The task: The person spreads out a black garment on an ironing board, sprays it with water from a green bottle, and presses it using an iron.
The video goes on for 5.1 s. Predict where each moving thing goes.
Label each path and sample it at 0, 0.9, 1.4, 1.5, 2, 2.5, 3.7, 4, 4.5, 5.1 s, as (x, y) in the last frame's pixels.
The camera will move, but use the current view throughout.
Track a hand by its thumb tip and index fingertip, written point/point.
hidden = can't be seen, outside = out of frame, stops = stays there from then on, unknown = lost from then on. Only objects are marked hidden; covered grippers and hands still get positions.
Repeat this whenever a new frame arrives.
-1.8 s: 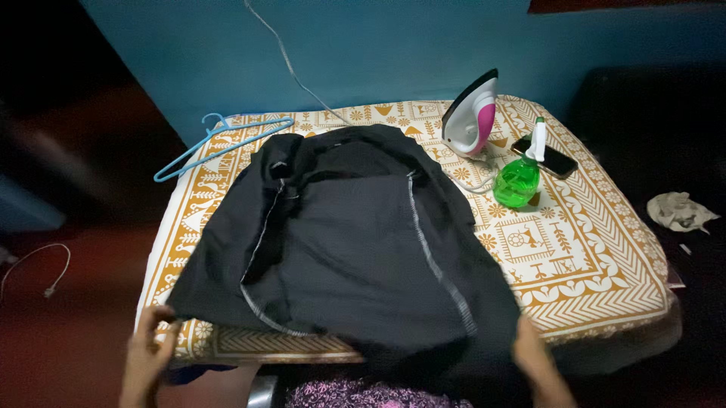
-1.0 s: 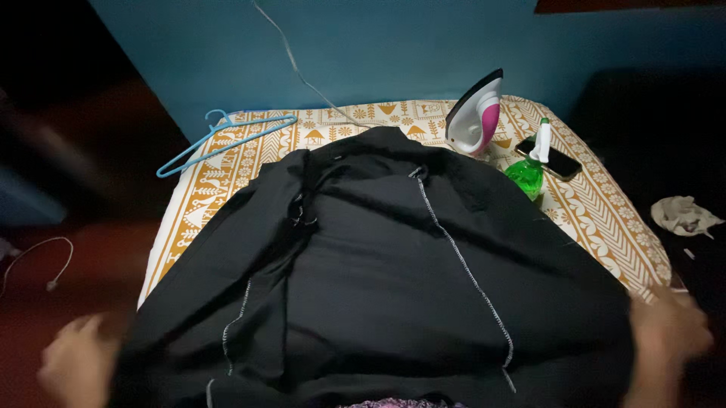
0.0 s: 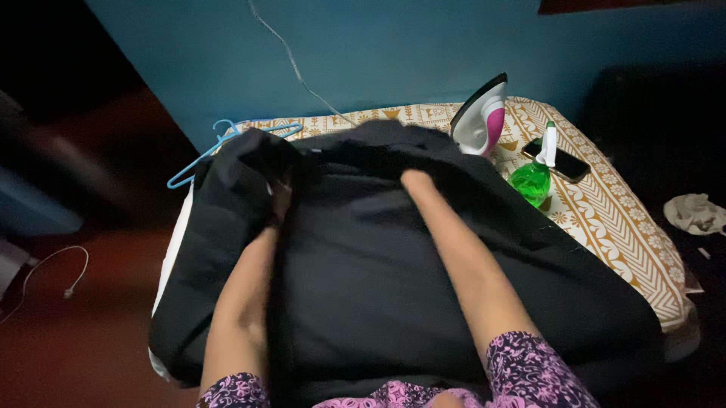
black garment: (363, 261) (362, 260) (355, 263) (359, 261) (364, 269) (364, 266) (364, 247) (360, 245) (362, 251) (366, 252)
left hand: (288, 167)/(255, 159) (306, 182)/(282, 174) (284, 178)/(269, 182) (300, 192)/(282, 185) (245, 247)/(228, 232) (197, 230)/(189, 226) (261, 344)/(224, 289) (192, 309)/(195, 297) (183, 380)/(215, 345) (330, 258)/(328, 237)
right hand: (404, 168)/(410, 165) (368, 169)/(385, 168) (395, 156)/(405, 150) (396, 172)/(405, 164) (467, 231)/(478, 230) (457, 216)/(464, 216) (473, 341)/(473, 276) (508, 331)/(494, 298) (571, 335)/(558, 321) (407, 246)/(406, 234)

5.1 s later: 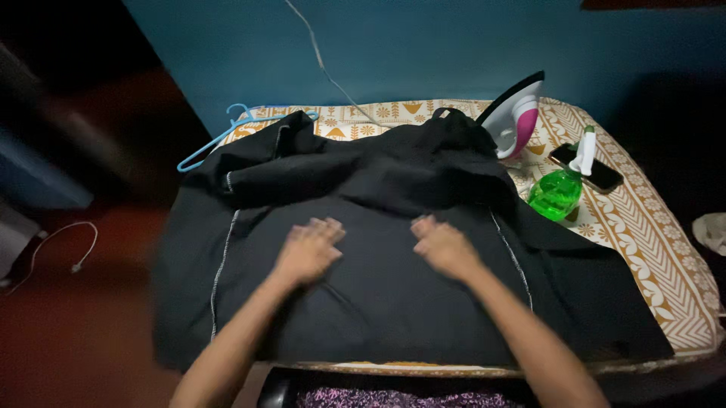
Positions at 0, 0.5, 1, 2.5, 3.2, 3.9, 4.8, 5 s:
left hand: (336, 252)/(336, 230) (289, 204)/(279, 189) (283, 197)/(269, 185) (519, 353)/(510, 290) (514, 358)/(532, 332) (230, 349)/(247, 321) (370, 297)/(366, 264) (347, 295)/(329, 258)
right hand: (418, 246)/(417, 233) (480, 185)/(489, 180) (476, 184)/(496, 175) (661, 274)/(680, 274) (659, 276)/(695, 264) (526, 353)/(512, 337) (396, 273)/(403, 242) (407, 257)/(416, 229)

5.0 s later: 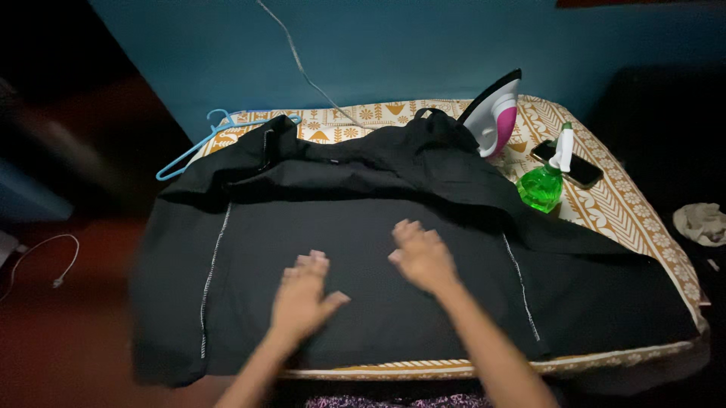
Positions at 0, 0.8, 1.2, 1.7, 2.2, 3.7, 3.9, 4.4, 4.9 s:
green spray bottle: (542, 184) (542, 184) (542, 184) (542, 184) (542, 184) (572, 379) (542, 387) (534, 374) (518, 388)
left hand: (338, 298)/(318, 262) (352, 218)/(350, 198) (313, 225)/(281, 207) (335, 279)/(310, 246) (366, 279)/(342, 249) (166, 287)/(199, 255) (155, 298)/(192, 262) (176, 287)/(208, 255) (193, 278)/(217, 251)
right hand: (396, 258)/(404, 229) (360, 226)/(367, 200) (419, 229)/(443, 216) (403, 320)/(437, 265) (437, 308)/(479, 275) (536, 367)/(514, 325) (513, 388)/(481, 357) (496, 360)/(476, 326) (489, 389)/(476, 370)

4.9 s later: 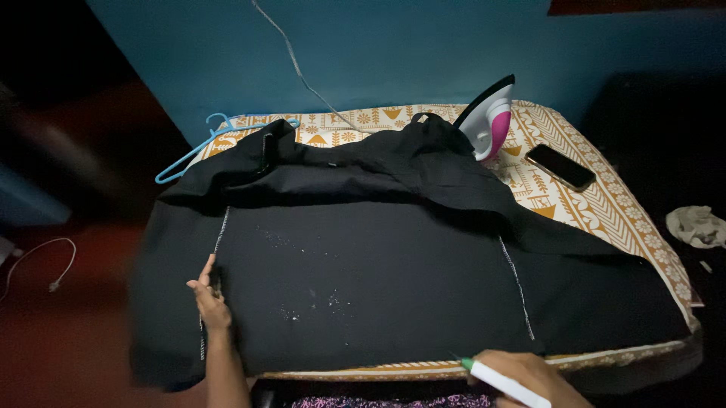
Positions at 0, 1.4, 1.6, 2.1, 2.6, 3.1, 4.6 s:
black garment: (363, 255) (363, 255) (363, 255) (363, 255) (363, 255) (363, 255) (375, 239)
green spray bottle: (513, 392) (516, 386) (541, 376) (613, 377) (549, 185) (557, 171) (557, 171)
white and pink iron: (488, 120) (488, 120) (488, 120) (488, 120) (488, 120) (487, 114) outside
left hand: (189, 283)/(214, 256) (198, 284)/(220, 259) (199, 283)/(220, 263) (308, 241)/(288, 234) (315, 245)/(303, 232) (311, 244)/(299, 230) (493, 147)/(494, 137)
right hand: (485, 393)/(472, 374) (494, 374)/(480, 341) (516, 355)/(512, 322) (586, 345)/(580, 302) (572, 148)/(608, 124) (495, 138)/(524, 123) outside

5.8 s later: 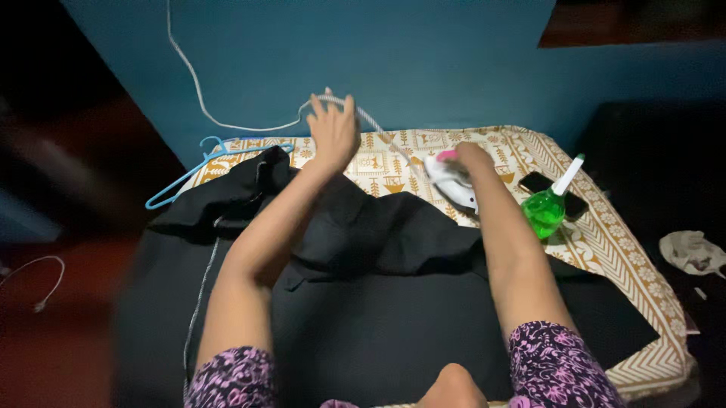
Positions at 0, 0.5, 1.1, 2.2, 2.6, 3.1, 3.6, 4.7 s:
white and pink iron: (454, 181) (419, 179) (467, 171) (470, 129) (455, 274) (391, 335) (429, 254) (440, 372)
left hand: (354, 117)/(348, 100) (369, 242)/(358, 222) (382, 273)/(376, 248) (402, 181)/(409, 163) (395, 193)/(420, 179) (310, 257)/(320, 240) (291, 277)/(287, 259) (317, 282)/(320, 265)
right hand: (444, 151)/(452, 152) (415, 166)/(422, 159) (464, 149)/(479, 149) (475, 119)/(491, 118) (452, 254)/(461, 243) (368, 328)/(388, 311) (409, 230)/(430, 223) (424, 370)/(434, 340)

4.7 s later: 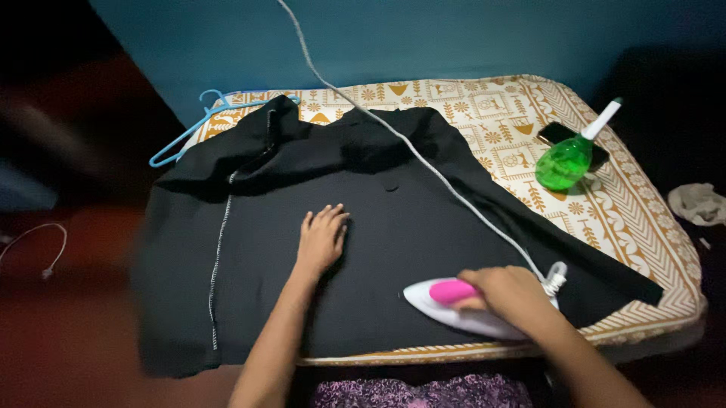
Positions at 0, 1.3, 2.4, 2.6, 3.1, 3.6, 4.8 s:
white and pink iron: (471, 306) (491, 299) (509, 275) (507, 253) (507, 215) (510, 231) (530, 320)
left hand: (343, 229)/(345, 214) (359, 236)/(358, 218) (481, 191)/(489, 178) (474, 178)/(484, 172) (449, 181)/(466, 174) (443, 198)/(446, 182) (389, 275)/(367, 249)
right hand: (453, 306)/(461, 281) (486, 314)/(480, 280) (499, 238)/(523, 236) (497, 215)/(522, 213) (498, 182)/(523, 174) (496, 199)/(519, 189) (510, 283)/(529, 272)

